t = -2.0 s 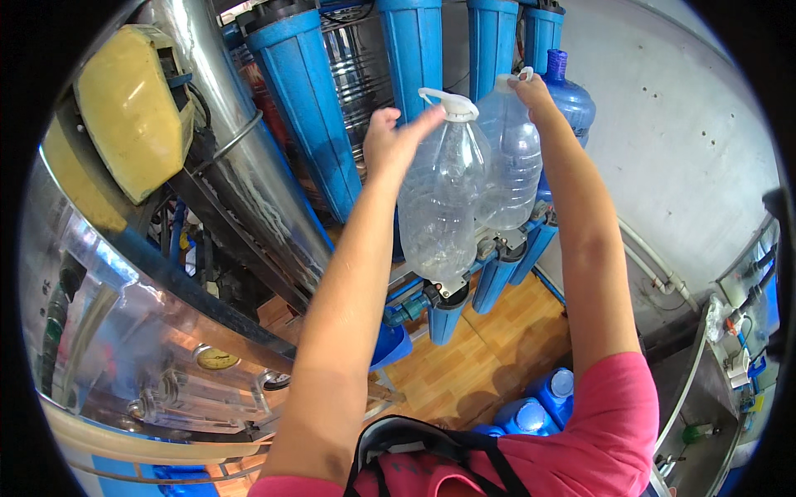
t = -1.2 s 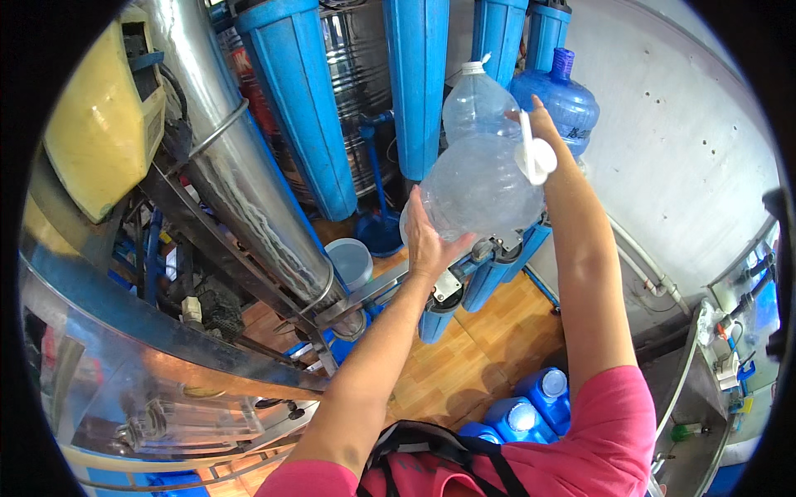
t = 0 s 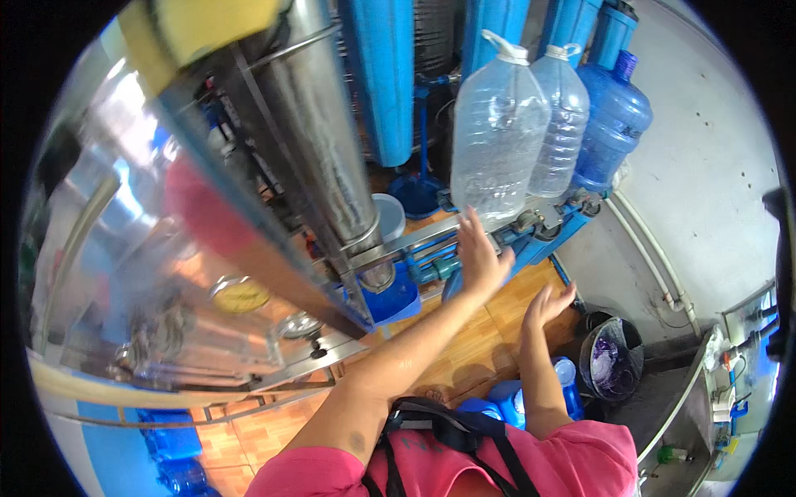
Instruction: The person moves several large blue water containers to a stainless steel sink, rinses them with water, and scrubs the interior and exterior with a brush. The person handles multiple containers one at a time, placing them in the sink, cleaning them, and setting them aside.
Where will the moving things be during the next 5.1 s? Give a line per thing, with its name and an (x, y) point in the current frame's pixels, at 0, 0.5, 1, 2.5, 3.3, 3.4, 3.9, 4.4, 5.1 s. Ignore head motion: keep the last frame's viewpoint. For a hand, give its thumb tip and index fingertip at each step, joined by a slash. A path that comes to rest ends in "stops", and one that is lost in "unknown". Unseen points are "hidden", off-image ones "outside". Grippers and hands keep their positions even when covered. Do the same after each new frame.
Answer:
blue plastic jerrycan: hidden hidden hidden (109, 349) (109, 349) (109, 349) (109, 349) (111, 352) (118, 399)
blue plastic jerrycan: hidden hidden hidden (102, 322) (102, 322) (102, 322) (102, 322) (107, 325) (107, 368)
left hand: (509, 255)/(470, 213) (334, 440)/(329, 421) outside outside (140, 447)/(142, 446) (130, 433)/(132, 431) (111, 387)/(113, 383) (107, 348)/(109, 345) (109, 380)/(117, 383)
right hand: (549, 287)/(572, 283) (383, 412)/(383, 400) (259, 484)/(253, 477) (142, 456)/(143, 453) (120, 387)/(122, 384) (120, 380)/(122, 378) (115, 341)/(116, 336) (113, 325)/(110, 316) (117, 380)/(117, 376)

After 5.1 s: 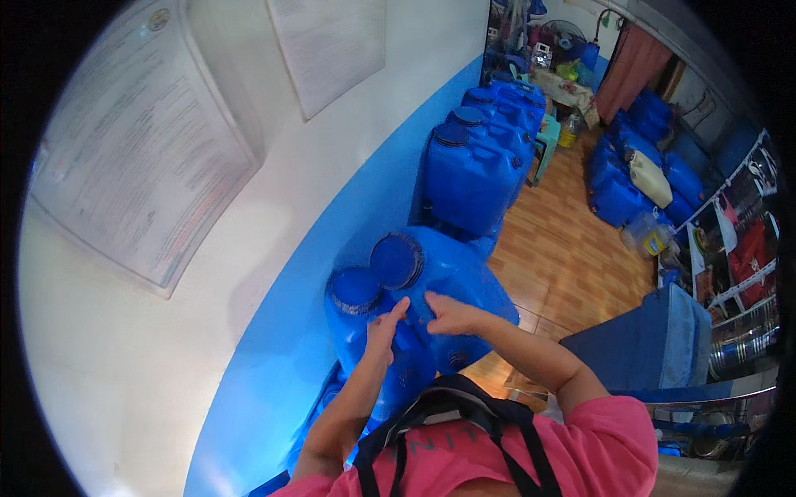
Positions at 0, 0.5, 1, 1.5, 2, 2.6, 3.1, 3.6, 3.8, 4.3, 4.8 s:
blue plastic jerrycan: (373, 342) (324, 393) (333, 413) (335, 427) (335, 461) (332, 462) (331, 470) outside outside outside outside
blue plastic jerrycan: (448, 292) (411, 309) (409, 325) (408, 341) (415, 426) (419, 444) (417, 453) (422, 478) outside outside outside
blue plastic jerrycan: (473, 180) (473, 180) (469, 183) (464, 217) (527, 341) (531, 426) (498, 469) outside outside outside outside
left hand: (406, 304)/(406, 316) (385, 364)/(384, 366) (387, 390)/(385, 394) (388, 400)/(386, 404) (382, 456)/(378, 456) (374, 461)/(371, 453) (371, 468)/(367, 459) (369, 486)/(369, 471) outside/(370, 490) outside outside
right hand: (427, 322)/(427, 308) (406, 394)/(394, 380) (478, 186)/(483, 161) (469, 220)/(474, 210) (538, 344)/(547, 338) (528, 425)/(535, 426) (499, 465)/(502, 466) outside outside outside outside

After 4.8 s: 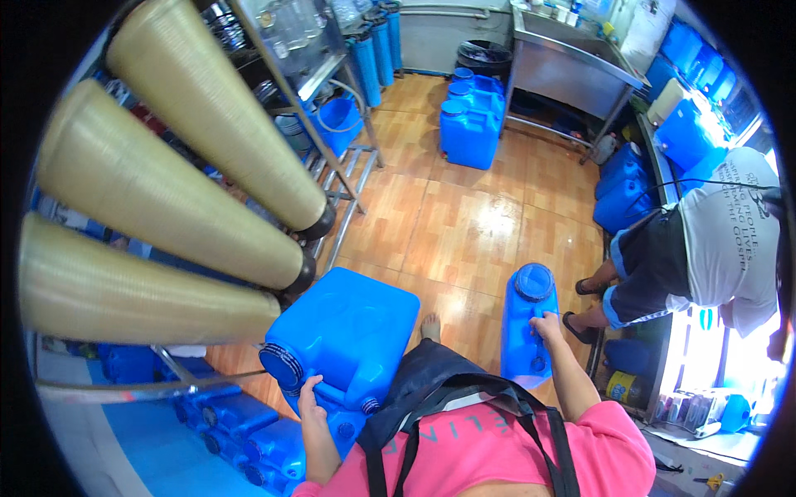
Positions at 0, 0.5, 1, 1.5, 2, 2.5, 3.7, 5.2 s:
blue plastic jerrycan: (342, 429) (333, 326) (361, 273) (383, 253) (404, 234) hidden hidden (422, 139)
blue plastic jerrycan: (342, 338) (377, 261) (393, 205) (403, 180) (397, 177) (406, 164) (423, 146) (426, 88)
blue plastic jerrycan: (530, 326) (557, 228) (551, 134) (479, 71) (425, 47) (414, 57) (425, 29) (425, 29)
left hand: (319, 374)/(317, 376) (362, 292)/(359, 297) (386, 230)/(381, 241) (408, 205)/(403, 214) (422, 210)/(412, 212) (426, 184)/(427, 191) (434, 165)/(434, 169) (428, 137)/(417, 143)
right hand: (531, 323)/(534, 321) (567, 267)/(569, 255) (550, 185)/(546, 179) (486, 120)/(478, 115) (428, 89)/(420, 87) (420, 88)/(414, 87) (429, 88)/(428, 90) (440, 94)/(435, 91)

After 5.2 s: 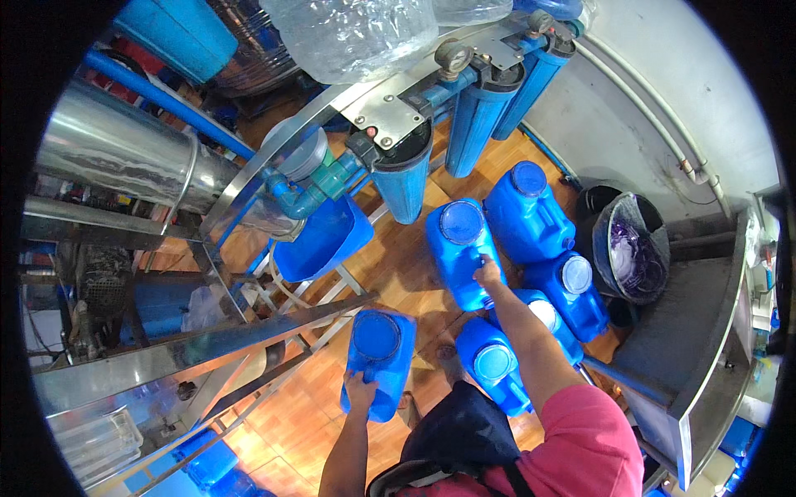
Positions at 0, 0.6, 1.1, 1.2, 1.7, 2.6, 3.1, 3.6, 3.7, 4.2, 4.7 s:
blue plastic jerrycan: (378, 363) (435, 289) (459, 282) (460, 283) (456, 287) hidden hidden hidden hidden hidden hidden
blue plastic jerrycan: (463, 252) (494, 240) (494, 240) (494, 240) (494, 240) hidden hidden hidden hidden hidden hidden
left hand: (377, 385)/(362, 375) (444, 309)/(436, 302) (388, 394)/(382, 388) (367, 416)/(361, 412) (395, 482)/(391, 478) outside outside outside/(400, 492) outside outside outside
right hand: (478, 274)/(480, 255) (460, 324)/(466, 291) (485, 299)/(483, 285) (481, 304)/(481, 288) (474, 353)/(476, 347) (315, 424)/(318, 422) (249, 465)/(251, 466) outside outside (236, 455)/(235, 452) (197, 456)/(198, 454)

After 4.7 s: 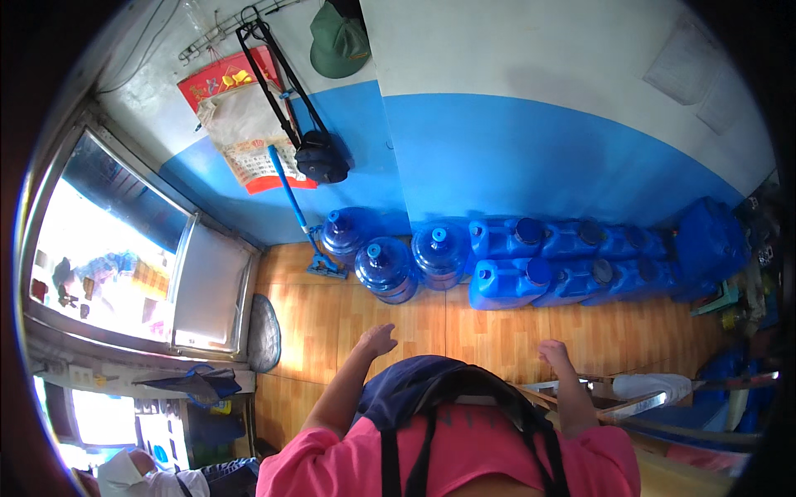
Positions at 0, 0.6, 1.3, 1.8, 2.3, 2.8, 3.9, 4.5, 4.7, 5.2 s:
left hand: (395, 344)/(392, 326) (344, 374)/(335, 379) (462, 253)/(460, 249) (576, 265)/(572, 260) (671, 280)/(671, 276) (709, 259)/(707, 258) (705, 233)/(705, 229) (722, 237)/(717, 244) (716, 244)/(715, 246) (716, 254)/(713, 254)
right hand: (538, 349)/(537, 346) (537, 350)/(535, 348) (547, 383)/(545, 388) (604, 357)/(601, 358) (655, 356)/(650, 355) (671, 358)/(667, 361) (720, 239)/(719, 238) (724, 257)/(721, 248) (728, 266)/(724, 253) (730, 229)/(733, 224)

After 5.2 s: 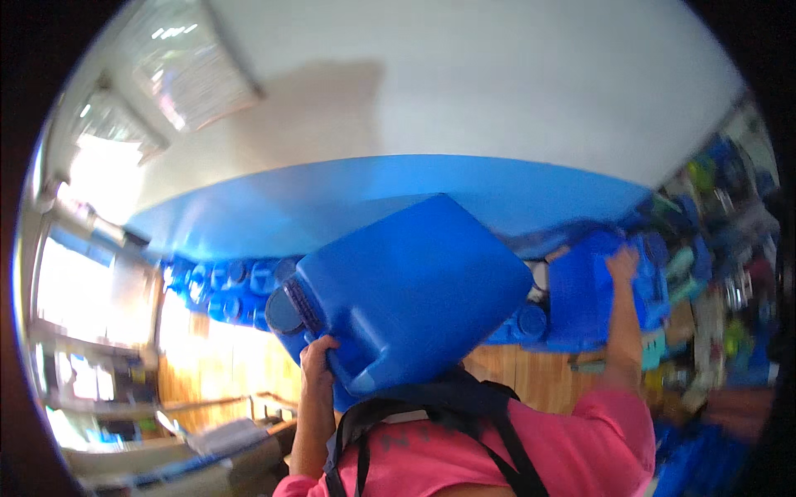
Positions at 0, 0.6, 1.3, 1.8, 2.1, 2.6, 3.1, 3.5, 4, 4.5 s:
blue plastic jerrycan: (292, 326) (271, 393) (208, 376) (172, 359) (163, 368) (154, 393) (164, 413) (184, 430) (188, 465) (204, 465)
blue plastic jerrycan: (410, 296) (302, 297) (165, 295) (133, 299) (124, 320) (117, 366) (128, 410) (153, 442) (164, 461) (195, 480)
dark blue plastic jerrycan: (597, 292) (537, 285) (236, 294) (172, 278) (146, 288) (126, 316) (115, 330) (116, 353) (117, 395) (137, 446)
left hand: (331, 339)/(333, 336) (259, 360)/(259, 353) (163, 340)/(166, 339) (132, 335)/(137, 336) (125, 353)/(131, 352) (121, 387)/(130, 392) (139, 426)/(145, 429) (165, 452)/(170, 452) (170, 451)/(170, 460) (186, 465)/(195, 468)
right hand: (605, 255)/(618, 244) (540, 273)/(546, 269) (265, 264)/(260, 250) (185, 248)/(181, 238) (156, 262)/(152, 253) (129, 290)/(125, 285) (113, 319)/(109, 316) (111, 347)/(108, 343) (113, 397)/(112, 396) (136, 451)/(135, 450)

